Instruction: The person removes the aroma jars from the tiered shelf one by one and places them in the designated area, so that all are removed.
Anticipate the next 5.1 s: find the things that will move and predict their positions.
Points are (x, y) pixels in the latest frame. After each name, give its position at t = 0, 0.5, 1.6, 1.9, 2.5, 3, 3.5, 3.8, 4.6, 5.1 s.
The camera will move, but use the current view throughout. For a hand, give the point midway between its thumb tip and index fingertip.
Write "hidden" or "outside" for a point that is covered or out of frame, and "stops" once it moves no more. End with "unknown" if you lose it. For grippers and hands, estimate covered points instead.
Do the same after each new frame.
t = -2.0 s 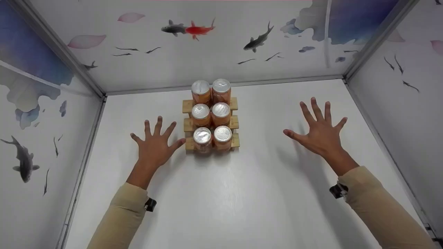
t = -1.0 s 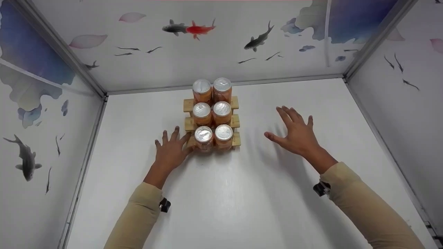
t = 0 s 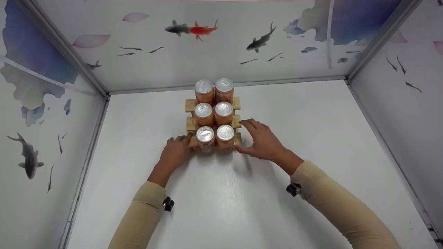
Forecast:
orange can with silver lid: (226, 137) (225, 137) (233, 134) (239, 132) (253, 127) (261, 125) (261, 122) stops
right hand: (240, 136) (228, 136) (234, 136) (240, 133) (254, 127) (263, 124) (264, 122) (265, 121) (266, 120) (259, 116)

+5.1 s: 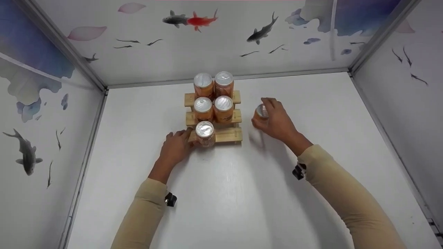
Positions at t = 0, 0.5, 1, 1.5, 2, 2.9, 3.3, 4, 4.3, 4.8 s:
orange can with silver lid: (205, 133) (205, 133) (205, 133) (206, 133) (205, 132) (216, 132) (229, 131) (249, 127) (256, 126) (268, 126)
right hand: (260, 111) (241, 119) (224, 133) (209, 133) (208, 132) (218, 132) (231, 131) (251, 126) (257, 125) (270, 126)

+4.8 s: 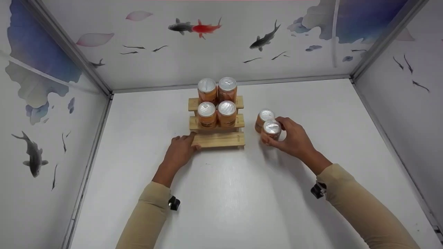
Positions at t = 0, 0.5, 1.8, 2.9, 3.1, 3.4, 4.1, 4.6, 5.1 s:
orange can with silver lid: (271, 131) (281, 127) (282, 119) stops
orange can with silver lid: (227, 113) (227, 113) (227, 113) (227, 113) (227, 113) (227, 114) (230, 113) (239, 111) (256, 109)
right hand: (273, 131) (283, 126) (286, 116) (240, 111) (234, 112) (230, 113) (231, 112) (241, 110) (258, 106)

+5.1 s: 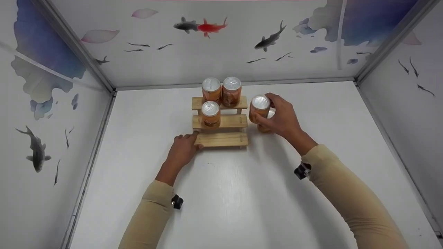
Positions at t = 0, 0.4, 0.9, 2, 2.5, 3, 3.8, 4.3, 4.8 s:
orange can with silver lid: (260, 109) (272, 107) (284, 105) (307, 104) (311, 106) (307, 115) (303, 121) stops
right hand: (262, 106) (275, 104) (285, 102) (309, 100) (313, 102) (306, 112) (305, 118) (305, 112) (273, 108)

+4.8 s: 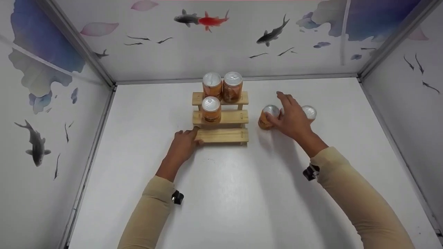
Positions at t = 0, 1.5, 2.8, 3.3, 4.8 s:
orange can with silver lid: (211, 109) (212, 109) (216, 109) (228, 110) (259, 119)
right hand: (274, 104) (216, 107) (218, 108) (231, 109) (263, 118)

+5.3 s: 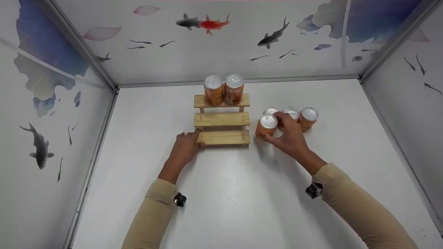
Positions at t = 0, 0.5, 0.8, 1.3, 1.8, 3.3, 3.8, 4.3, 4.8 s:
orange can with silver lid: (267, 127) (269, 132) (270, 133) (270, 134) (270, 134) (267, 137) stops
right hand: (271, 126) (272, 132) (273, 133) (274, 133) (274, 132) (244, 92) (240, 85) stops

